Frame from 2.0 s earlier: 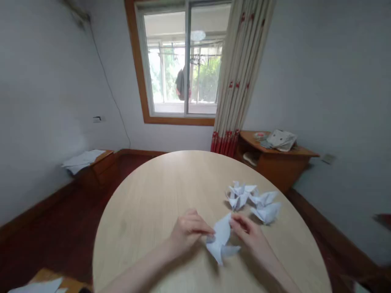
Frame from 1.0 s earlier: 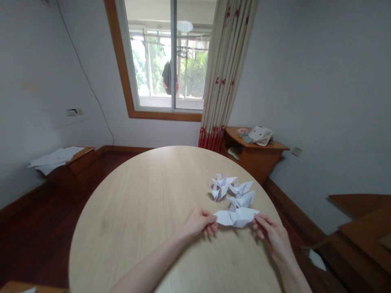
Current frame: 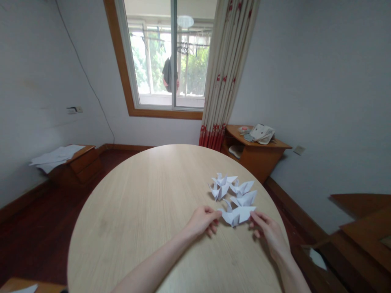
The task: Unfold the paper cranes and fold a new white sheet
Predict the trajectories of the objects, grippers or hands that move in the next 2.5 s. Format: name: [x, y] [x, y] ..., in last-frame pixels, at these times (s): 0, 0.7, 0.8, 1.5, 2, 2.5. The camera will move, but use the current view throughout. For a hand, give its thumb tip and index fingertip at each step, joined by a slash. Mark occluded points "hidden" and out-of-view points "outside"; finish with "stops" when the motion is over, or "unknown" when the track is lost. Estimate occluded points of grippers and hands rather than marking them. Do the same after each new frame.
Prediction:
left hand: [223, 211]/[218, 217] [214, 203]/[211, 208] [209, 202]/[207, 206] [162, 254]/[168, 234] [172, 264]/[175, 237] [172, 264]/[176, 237]
right hand: [248, 211]/[248, 215] [257, 211]/[262, 210] [261, 211]/[266, 208] [205, 261]/[200, 241] [192, 266]/[192, 238] [192, 265]/[192, 237]

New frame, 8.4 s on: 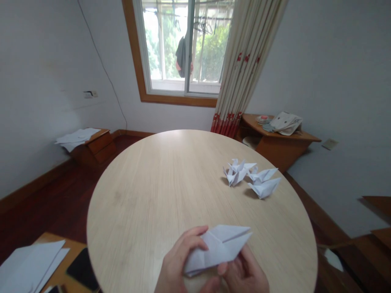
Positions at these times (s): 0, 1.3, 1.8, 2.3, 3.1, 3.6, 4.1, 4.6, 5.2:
white paper crane: [215, 247] [205, 250] [215, 263] [205, 262] [201, 261] [199, 254] [187, 253] [202, 252] [199, 251]
left hand: [212, 268]/[208, 251] [193, 252]/[189, 233] [206, 274]/[199, 273] [199, 253]/[196, 254] [184, 266]/[194, 279] [199, 266]/[193, 251] [183, 225]/[182, 221] [195, 250]/[199, 225] [186, 240]/[196, 223]
right hand: [215, 256]/[216, 236] [207, 255]/[205, 258] unknown

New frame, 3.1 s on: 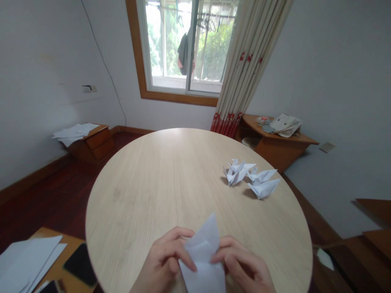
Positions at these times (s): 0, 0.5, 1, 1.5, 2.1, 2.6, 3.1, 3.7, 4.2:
white paper crane: [203, 260] [200, 253] [189, 252] [204, 252] [201, 250] [187, 224] [177, 230] [152, 199] [145, 183]
white paper crane: [235, 176] [235, 176] [235, 176] [235, 176] [235, 176] [235, 176] [235, 176] [235, 176] [214, 195]
left hand: [186, 265]/[194, 278] [199, 265]/[193, 250] [184, 224]/[182, 220] [196, 249]/[200, 224] [186, 239]/[197, 223] [176, 210]/[177, 207] [170, 223]/[164, 239] [166, 206]/[159, 186] [179, 202]/[187, 198]
right hand: [223, 259]/[211, 268] [212, 262]/[204, 238] [207, 282]/[203, 228] [214, 243]/[208, 225] [206, 244]/[204, 226] [206, 195]/[204, 203] [189, 192]/[191, 196] [221, 196]/[211, 182] [227, 188]/[227, 200]

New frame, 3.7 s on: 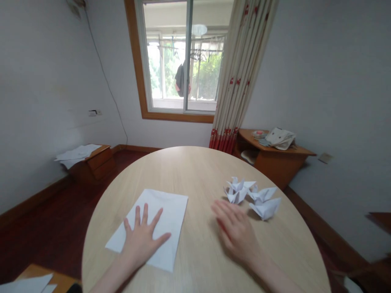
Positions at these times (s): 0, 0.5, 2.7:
white paper crane: [153, 225] [146, 208] [146, 208]
white paper crane: [236, 195] [215, 220] [204, 291]
left hand: [167, 232]/[160, 210] [180, 230]/[188, 225] [200, 285]/[198, 283]
right hand: [222, 220]/[211, 205] [227, 212]/[229, 225] unknown

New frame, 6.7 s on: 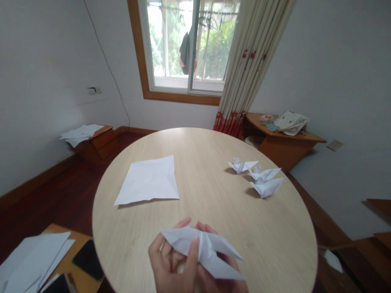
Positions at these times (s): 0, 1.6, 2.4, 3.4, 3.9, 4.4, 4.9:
white paper crane: [202, 248] [214, 252] [206, 260] [203, 253] [204, 256] [205, 255] [203, 242]
left hand: [194, 236]/[169, 226] [200, 254]/[205, 245] [202, 267]/[202, 257] [205, 270]/[202, 268] [197, 265]/[196, 271] [185, 232]/[187, 223] [187, 243]/[199, 231]

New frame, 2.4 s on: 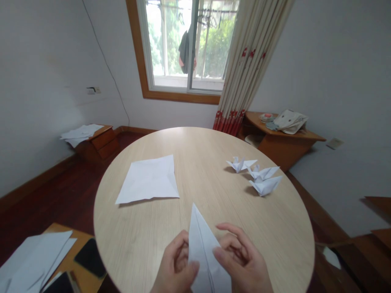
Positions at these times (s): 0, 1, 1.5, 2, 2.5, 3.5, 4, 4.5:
white paper crane: [205, 256] [202, 250] [203, 253] [204, 251] [202, 240] [213, 241] [220, 231] [182, 202]
left hand: [201, 263]/[201, 254] [204, 266]/[201, 264] [196, 261]/[195, 267] [185, 229]/[187, 221] [186, 241]/[198, 229] [176, 236]/[185, 211] [193, 243]/[196, 234] [160, 180]/[161, 184]
right hand: [216, 244]/[215, 233] [209, 261]/[205, 233] [211, 248]/[210, 250] [210, 260]/[206, 230] [212, 238]/[209, 225] [232, 211]/[232, 218] [229, 248]/[206, 237] [227, 249]/[215, 229]

